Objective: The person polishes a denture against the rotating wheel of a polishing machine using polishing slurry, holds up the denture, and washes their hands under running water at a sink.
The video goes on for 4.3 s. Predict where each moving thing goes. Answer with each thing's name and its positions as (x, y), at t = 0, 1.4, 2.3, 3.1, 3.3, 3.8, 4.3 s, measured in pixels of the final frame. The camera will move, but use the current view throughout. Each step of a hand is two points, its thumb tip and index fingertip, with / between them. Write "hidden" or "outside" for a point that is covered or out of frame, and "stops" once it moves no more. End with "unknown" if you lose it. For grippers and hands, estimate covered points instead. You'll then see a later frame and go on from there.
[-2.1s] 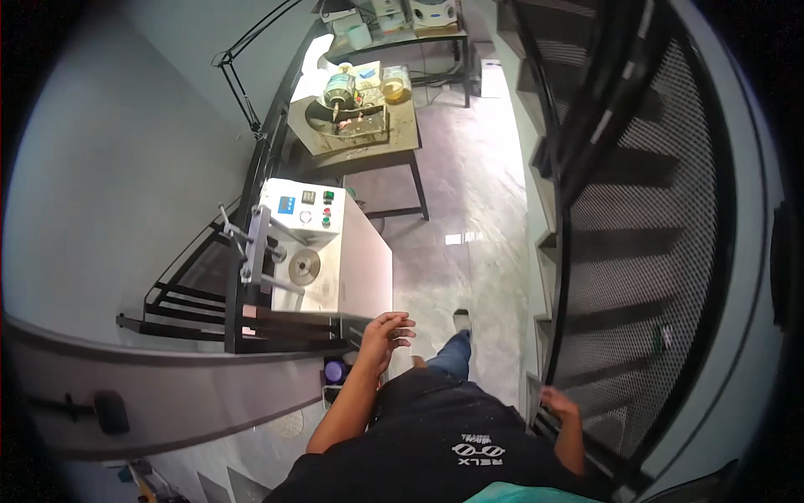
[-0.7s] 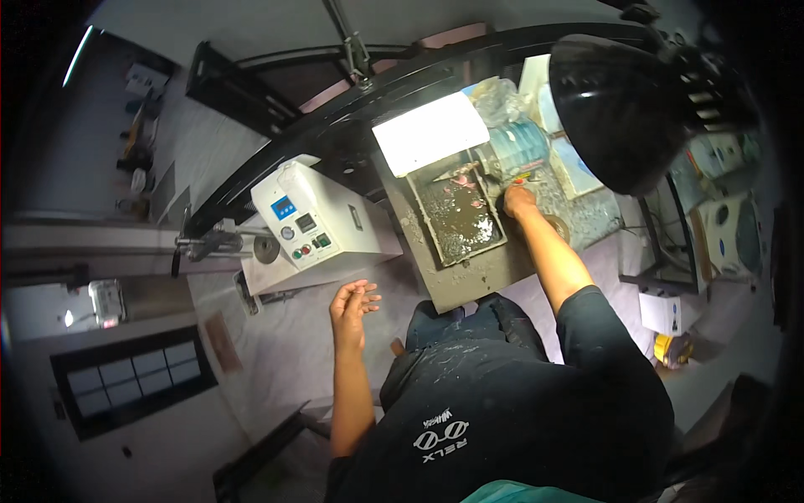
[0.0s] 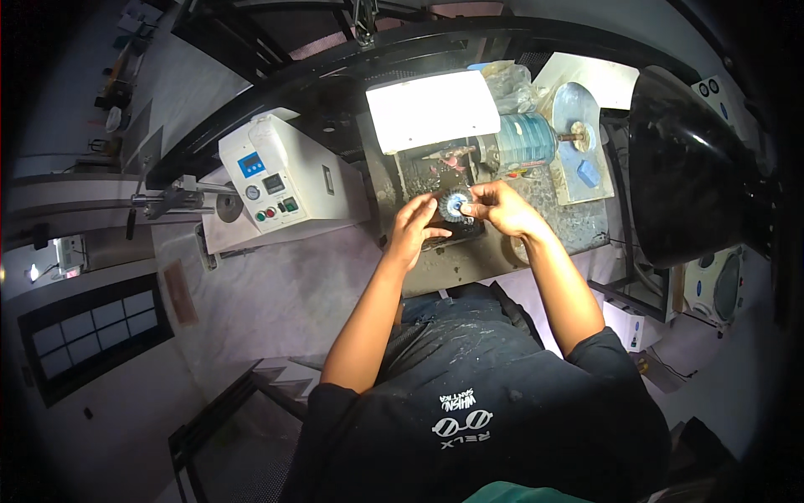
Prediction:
round polishing brush wheel: (456, 205) (419, 174) (423, 164) (432, 168) (435, 168) (434, 167) hidden
left hand: (429, 205)/(439, 201) (421, 169)/(416, 173) (422, 170)/(414, 170) (429, 172)/(425, 173) (431, 171)/(427, 172) (427, 174)/(427, 172) (420, 147)/(417, 144)
right hand: (465, 212)/(473, 216) (460, 181)/(454, 151) (457, 180)/(449, 151) (447, 175)/(445, 148) (446, 169)/(447, 143) (444, 164)/(442, 146) (442, 158)/(439, 137)

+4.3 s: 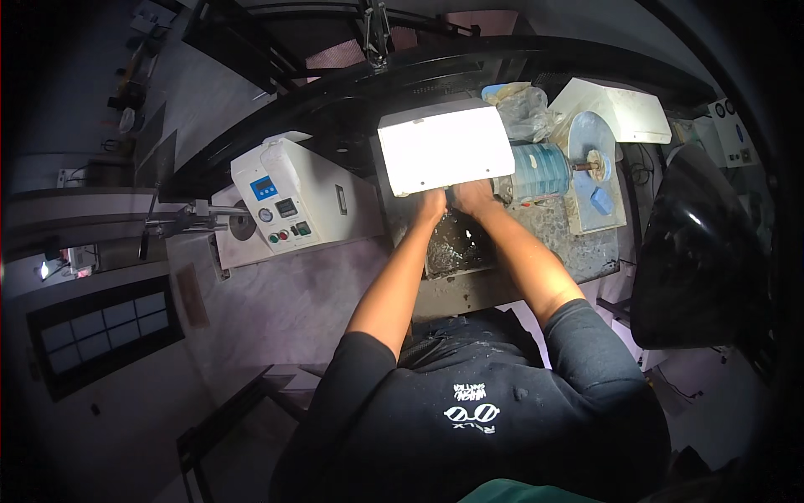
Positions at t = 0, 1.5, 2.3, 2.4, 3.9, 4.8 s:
left hand: (440, 173)/(437, 167) (455, 177)/(441, 163) (419, 230)/(418, 230) (418, 234)/(418, 234) (421, 218)/(428, 212) (442, 229)/(447, 233)
right hand: (462, 185)/(460, 163) (458, 178)/(464, 157) (507, 209)/(520, 198) (503, 208)/(514, 197) (466, 245)/(468, 224) (449, 252)/(450, 236)

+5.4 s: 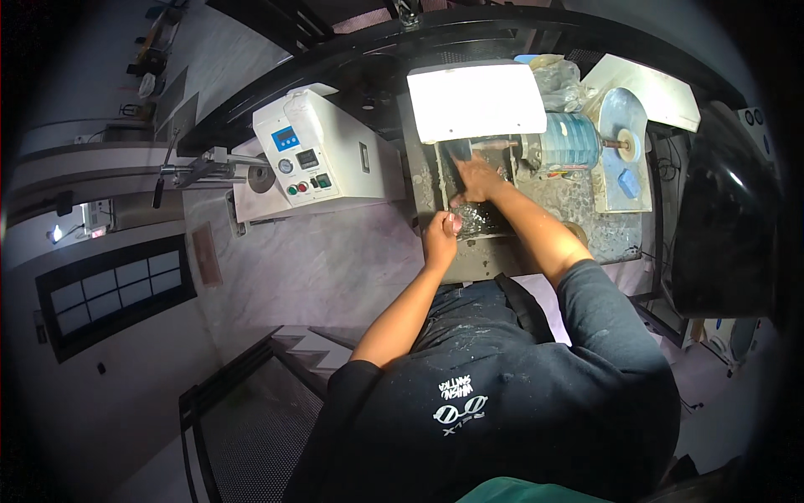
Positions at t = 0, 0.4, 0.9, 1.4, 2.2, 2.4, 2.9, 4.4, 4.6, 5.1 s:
pink denture: (452, 224) (465, 211) (470, 215) stops
right hand: (453, 192)/(454, 145) (466, 196)/(457, 152) (456, 178)/(462, 149) (477, 203)/(474, 177) (469, 191)/(456, 171) (474, 198)/(459, 178) (491, 217)/(475, 199) (499, 161)/(502, 155) (481, 169)/(477, 156) (483, 178)/(484, 154)

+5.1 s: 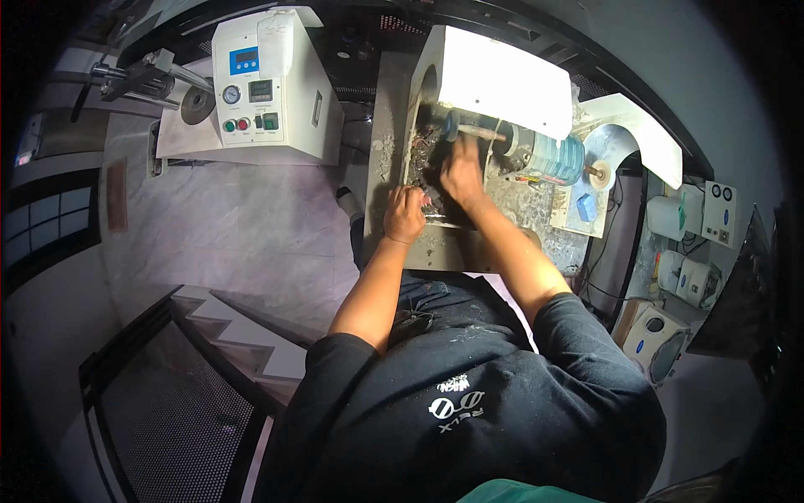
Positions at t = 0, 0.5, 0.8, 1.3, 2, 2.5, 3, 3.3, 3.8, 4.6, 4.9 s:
right hand: (448, 161)/(458, 137) (452, 143)/(465, 138) (463, 143)/(472, 140) (453, 155)/(466, 155) (449, 173)/(461, 172) (446, 199)/(456, 195) (456, 193)/(462, 167) (452, 173)/(463, 141) (452, 199)/(459, 193) (450, 205)/(458, 195) (447, 204)/(459, 177)

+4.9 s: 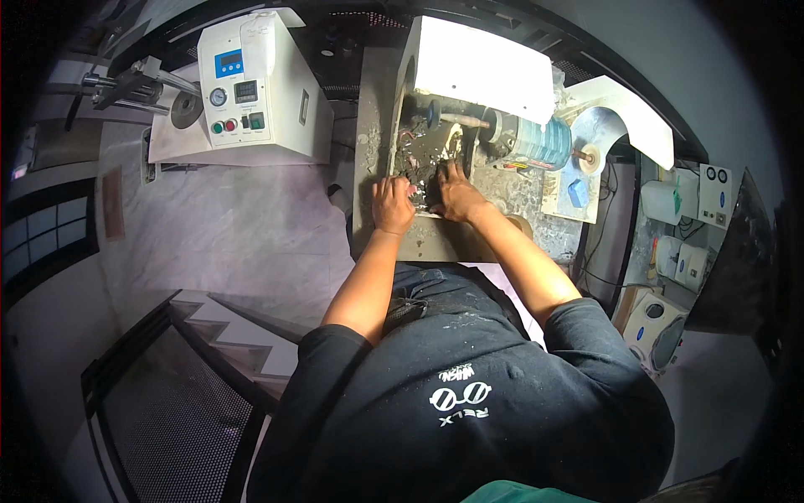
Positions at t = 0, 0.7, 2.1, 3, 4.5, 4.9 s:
right hand: (434, 195)/(444, 168) (438, 167)/(438, 154) (417, 171)/(427, 154) (416, 182)/(408, 171) (427, 171)/(441, 137) (431, 174)/(443, 169)

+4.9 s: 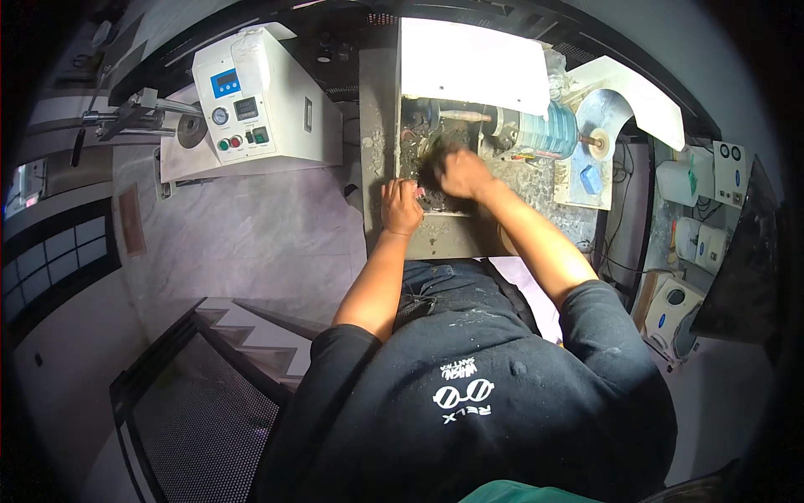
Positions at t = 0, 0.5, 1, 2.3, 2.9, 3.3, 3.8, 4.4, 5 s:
pink denture: (420, 191) (421, 193) (420, 190) (415, 194) (414, 193) (406, 196) (400, 228) stops
tan round bowl: (528, 225) (528, 225) (528, 225) (528, 225) (528, 225) (528, 225) (518, 232) (507, 239) (503, 242)
left hand: (414, 189)/(414, 186) (414, 190)/(414, 185) (416, 187)/(414, 185) (408, 188)/(409, 185) (411, 187)/(411, 184) (400, 190)/(401, 190) (399, 226)/(396, 216) (497, 246)/(484, 229) (487, 245)/(492, 224)
right hand: (440, 171)/(453, 164) (439, 192)/(452, 174) (431, 193)/(437, 153) (435, 197)/(416, 191) (434, 191)/(449, 178) (427, 190)/(432, 150) (437, 172)/(433, 135) (452, 180)/(450, 151) (462, 165)/(464, 160)

